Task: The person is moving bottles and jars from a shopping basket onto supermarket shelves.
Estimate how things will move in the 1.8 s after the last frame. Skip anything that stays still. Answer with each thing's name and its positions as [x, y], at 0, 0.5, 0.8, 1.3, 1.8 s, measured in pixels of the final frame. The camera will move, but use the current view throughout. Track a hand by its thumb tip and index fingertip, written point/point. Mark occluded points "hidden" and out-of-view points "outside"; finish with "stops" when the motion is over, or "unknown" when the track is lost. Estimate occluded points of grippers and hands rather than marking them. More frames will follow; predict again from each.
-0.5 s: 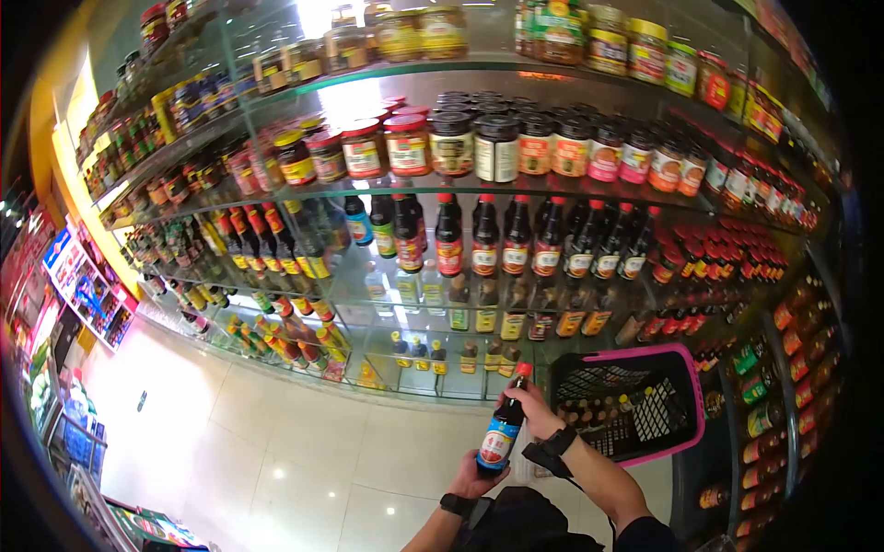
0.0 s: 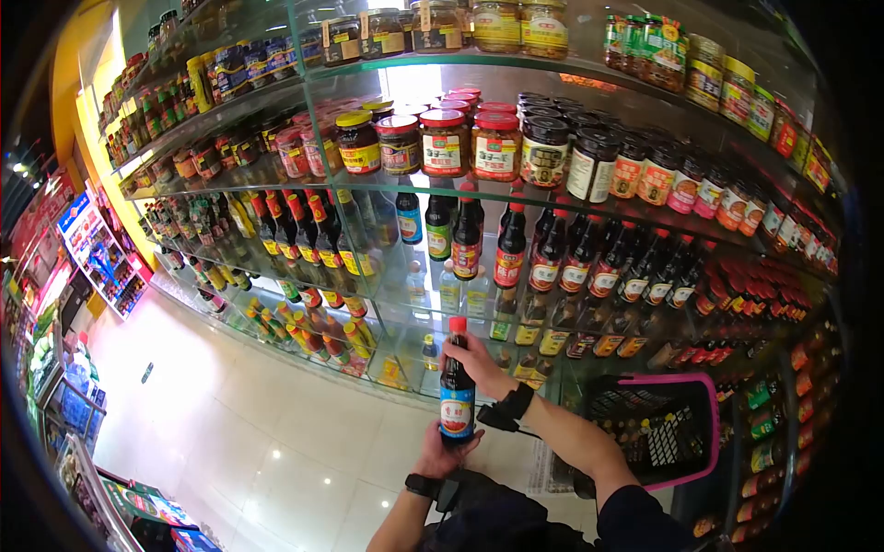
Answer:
dark sauce bottle with blue label and red cap: [457, 391] [406, 273] [395, 247] [388, 228] [381, 224]
left hand: [445, 417]/[468, 412] [399, 303]/[418, 302] [392, 272]/[405, 270] [388, 251]/[400, 252] [384, 248]/[387, 245]
right hand: [446, 342]/[448, 344] [392, 221]/[396, 224] [381, 198]/[385, 200] [378, 189]/[383, 187] [372, 187]/[376, 188]

